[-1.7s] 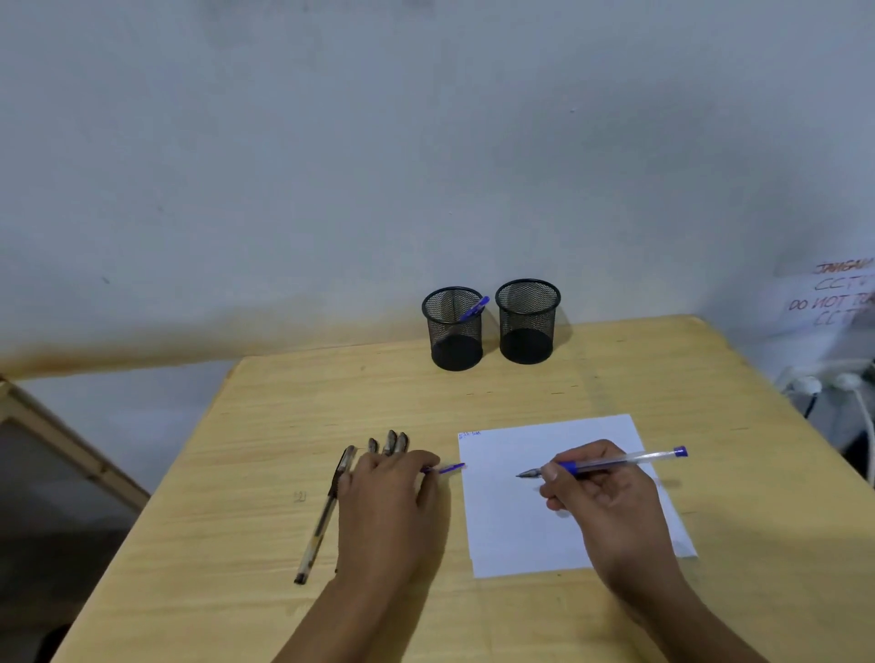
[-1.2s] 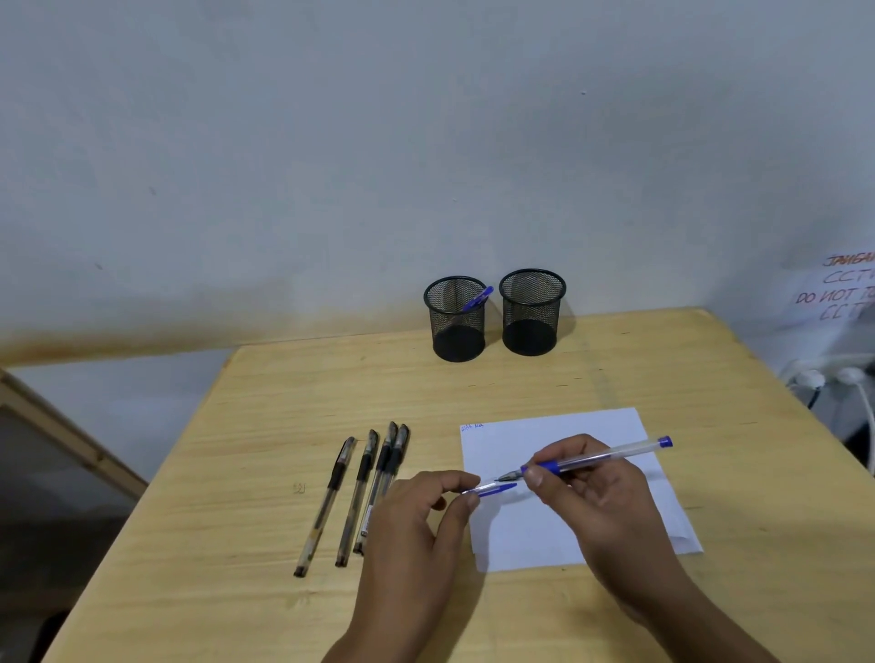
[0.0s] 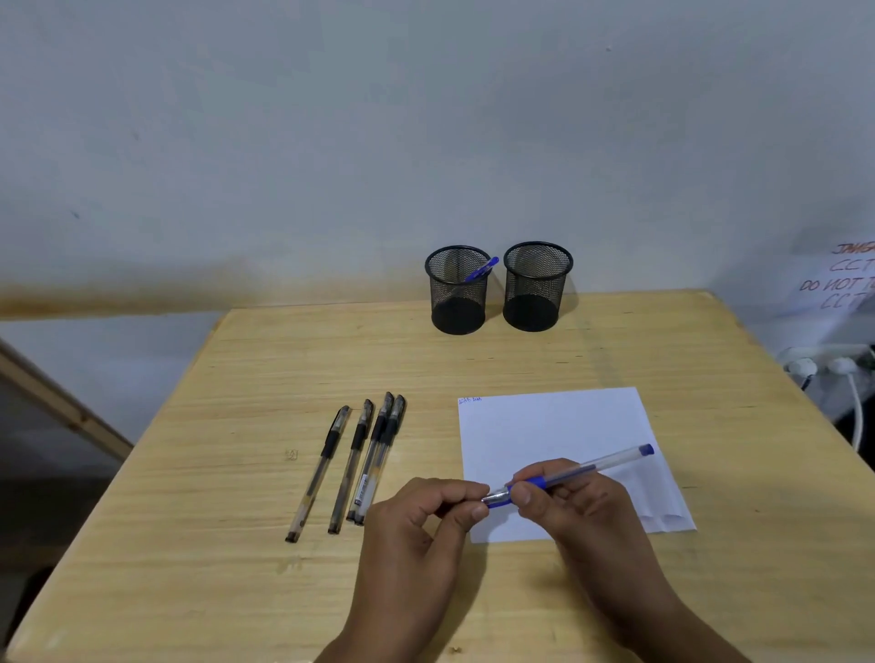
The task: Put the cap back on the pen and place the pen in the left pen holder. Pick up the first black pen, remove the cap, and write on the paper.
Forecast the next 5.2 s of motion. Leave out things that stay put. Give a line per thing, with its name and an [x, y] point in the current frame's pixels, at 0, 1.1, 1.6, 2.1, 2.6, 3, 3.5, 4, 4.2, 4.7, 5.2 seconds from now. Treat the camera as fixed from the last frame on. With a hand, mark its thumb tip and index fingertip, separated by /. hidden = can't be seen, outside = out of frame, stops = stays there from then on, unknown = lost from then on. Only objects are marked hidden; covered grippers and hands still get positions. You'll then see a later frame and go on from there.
blue pen: [569, 474] [512, 273] [480, 275] [470, 282] stops
black gel pen: [317, 474] [317, 474] [317, 474] [317, 474] [317, 474] [281, 482] [312, 428] [468, 439] [504, 456] [518, 463] [533, 455]
clear and black pen cap: [339, 420] [339, 420] [339, 420] [339, 420] [335, 404] [332, 390] [328, 372] [431, 419] [461, 435] [471, 435] [436, 411]
left hand: [478, 502]/[492, 493] [457, 320]/[439, 299] [470, 301]/[439, 274] [420, 317]/[409, 297] [355, 394]/[350, 388] [331, 400]/[327, 414] [314, 350]/[320, 361] [422, 424]/[421, 414] [461, 446]/[461, 435] [471, 438]/[471, 427] [430, 416]/[435, 415]
right hand: [503, 489]/[506, 490] [544, 294]/[537, 284] [491, 258]/[481, 260] [476, 267]/[475, 253] [319, 451]/[336, 448] [291, 477]/[319, 472] [348, 445]/[339, 425] [501, 444]/[486, 442] [498, 452]/[496, 453] [488, 449]/[493, 457] [529, 448]/[510, 437]

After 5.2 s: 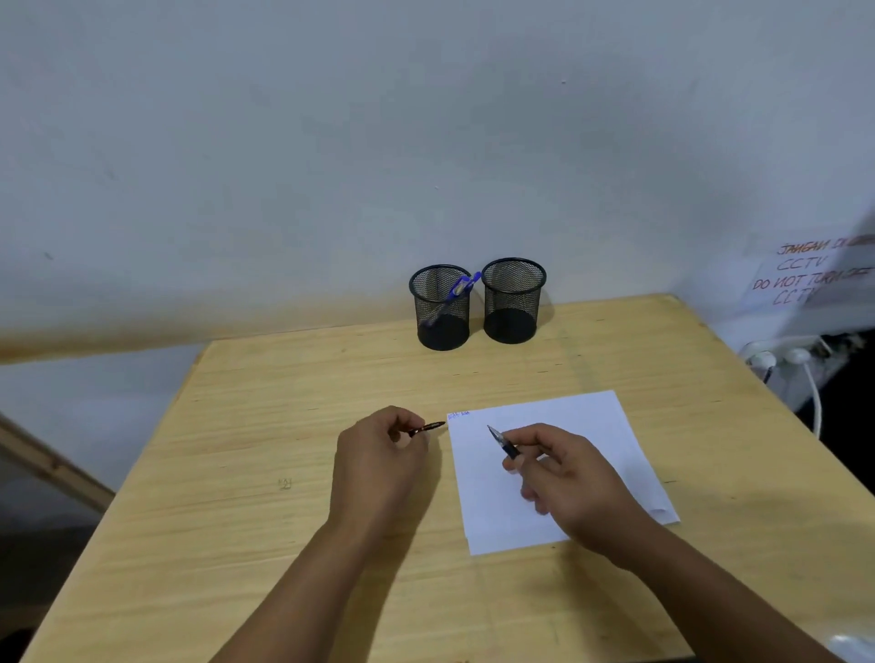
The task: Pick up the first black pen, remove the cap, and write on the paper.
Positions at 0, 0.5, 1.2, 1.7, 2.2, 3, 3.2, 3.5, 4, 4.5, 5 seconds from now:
black gel pen: [524, 463] [527, 483] [538, 386] [534, 385] [534, 391] [535, 390] [534, 388] [534, 388] [534, 387] [535, 386] [560, 379]
left hand: [422, 434]/[427, 433] [436, 444]/[428, 429] [490, 501]/[470, 471] [499, 509]/[478, 471] [499, 508]/[478, 467] [499, 506]/[478, 467] [499, 506]/[478, 466] [499, 507]/[478, 467] [497, 505]/[476, 468] stops
right hand: [519, 457]/[501, 448] [533, 453]/[516, 433] [497, 396]/[496, 385] [491, 398]/[498, 401] [488, 404]/[493, 407] [489, 402]/[495, 404] [490, 402]/[499, 403] [490, 402]/[498, 404] [490, 401]/[499, 401] [492, 399]/[502, 400] [512, 385]/[517, 389]

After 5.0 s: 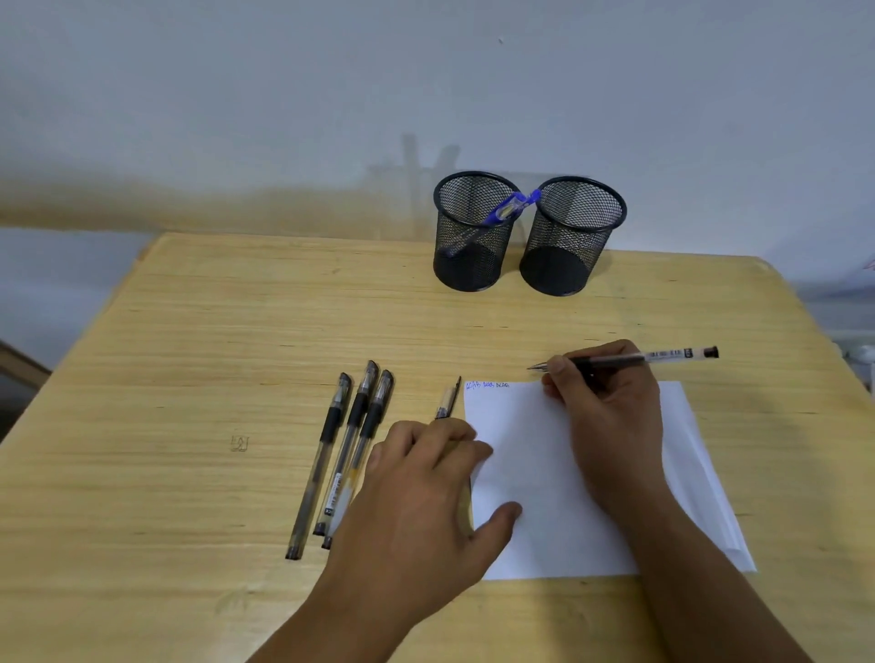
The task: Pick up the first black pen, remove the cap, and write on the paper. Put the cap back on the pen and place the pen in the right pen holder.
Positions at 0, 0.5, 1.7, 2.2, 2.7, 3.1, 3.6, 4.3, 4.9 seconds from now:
black gel pen: [625, 361] [643, 359] [705, 458] [647, 434] [611, 426] [594, 385] [592, 181] [499, 204] [497, 214]
clear and black pen cap: [448, 401] [448, 401] [463, 405] [491, 430] [509, 428] [505, 404] hidden hidden hidden
left hand: [515, 508]/[490, 454] [518, 507]/[492, 447] [458, 416]/[467, 404] [484, 450]/[493, 434] [500, 442]/[507, 425] [496, 408]/[514, 403] [505, 282]/[483, 240] [496, 240]/[448, 188] [391, 358]/[394, 336]
right hand: [556, 357]/[562, 364] [578, 355]/[577, 354] [624, 458]/[619, 456] [572, 445]/[580, 441] [546, 435]/[551, 429] [539, 399]/[537, 387] [612, 227]/[606, 217] [508, 171]/[517, 167] [427, 374]/[434, 377]

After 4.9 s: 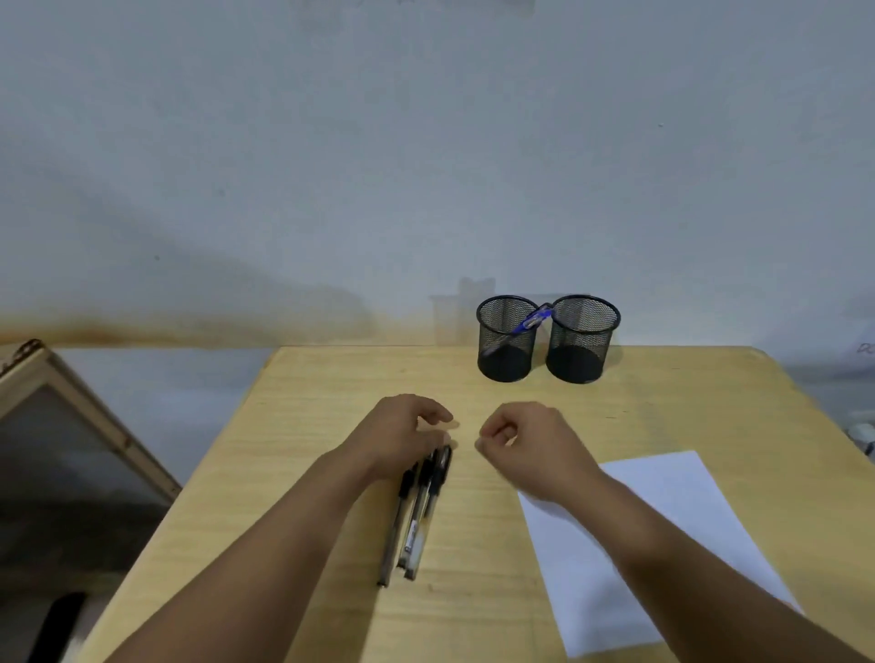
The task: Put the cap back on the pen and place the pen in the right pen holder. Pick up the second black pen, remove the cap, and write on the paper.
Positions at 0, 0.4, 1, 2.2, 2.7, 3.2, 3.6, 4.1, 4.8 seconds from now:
black gel pen: [429, 511] [429, 511] [501, 496] [604, 495] [628, 537] [622, 505] [639, 434] [630, 449] [626, 455]
clear and black pen cap: [443, 459] [448, 462] [457, 466] [480, 445] stops
left hand: [449, 432]/[451, 416] [444, 447]/[451, 437] [456, 461]/[465, 449] [471, 447]/[477, 438] [473, 452]/[473, 434] [556, 542]/[536, 499] stops
right hand: [478, 440]/[483, 443] [421, 505]/[434, 499] [511, 507]/[496, 496] [578, 484]/[593, 501] [606, 507]/[600, 504] [629, 484]/[615, 457] [597, 454]/[589, 450] [579, 457]/[589, 461] [573, 463]/[584, 469]

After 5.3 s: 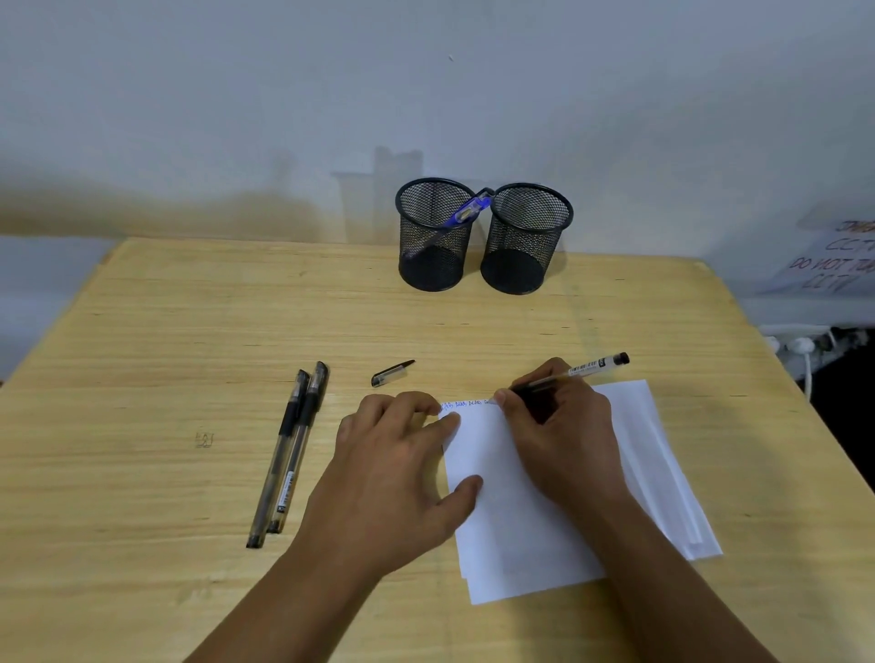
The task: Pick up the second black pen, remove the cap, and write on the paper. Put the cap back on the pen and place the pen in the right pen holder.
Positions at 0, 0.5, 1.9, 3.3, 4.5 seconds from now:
black gel pen: [561, 377] [566, 374] [573, 373] [597, 374] [635, 408]
clear and black pen cap: [391, 373] [391, 373] [391, 373] [391, 373] [416, 380]
left hand: [474, 485]/[455, 432] [475, 484]/[457, 433] [476, 486]/[456, 433] [474, 484]/[456, 432] [414, 379]/[417, 377]
right hand: [503, 389]/[512, 394] [505, 384]/[516, 389] [512, 385]/[523, 388] [527, 376]/[535, 382] [556, 416]/[574, 396]

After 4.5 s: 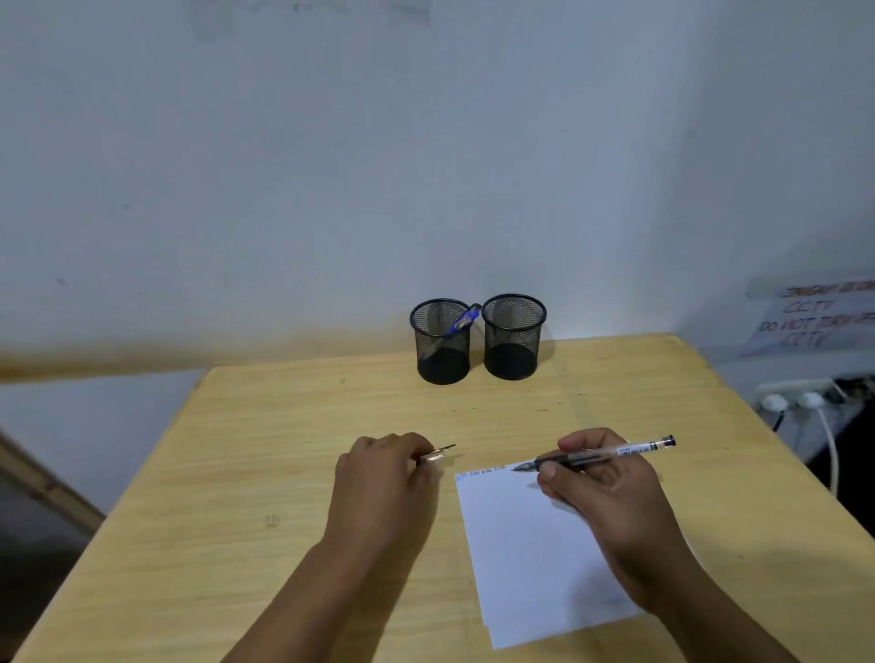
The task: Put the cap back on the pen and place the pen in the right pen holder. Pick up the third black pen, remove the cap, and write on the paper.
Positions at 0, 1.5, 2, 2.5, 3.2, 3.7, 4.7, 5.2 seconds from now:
black gel pen: [596, 455] [553, 387] [554, 289] [527, 321] stops
black gel pen: [347, 518] [347, 518] [347, 518] [347, 518] [347, 518] [347, 518] [512, 469] [522, 459]
clear and black pen cap: [435, 454] [521, 428] hidden hidden [545, 307] stops
clear and black pen cap: [358, 462] [358, 462] [358, 462] [358, 462] [358, 462] [358, 462] [469, 462] [475, 452]
left hand: [433, 453]/[436, 452] [511, 442]/[500, 418] [521, 356]/[488, 351] [536, 345]/[503, 340] [400, 438]/[416, 416] [356, 466]/[373, 453] [462, 461]/[472, 453] [467, 450]/[476, 445]
right hand: [543, 470]/[555, 452] [533, 410]/[544, 408] [586, 286]/[575, 285] [535, 312]/[534, 311] [473, 412]/[474, 408] [331, 530]/[346, 517] [485, 473]/[484, 468] [488, 457]/[495, 456]

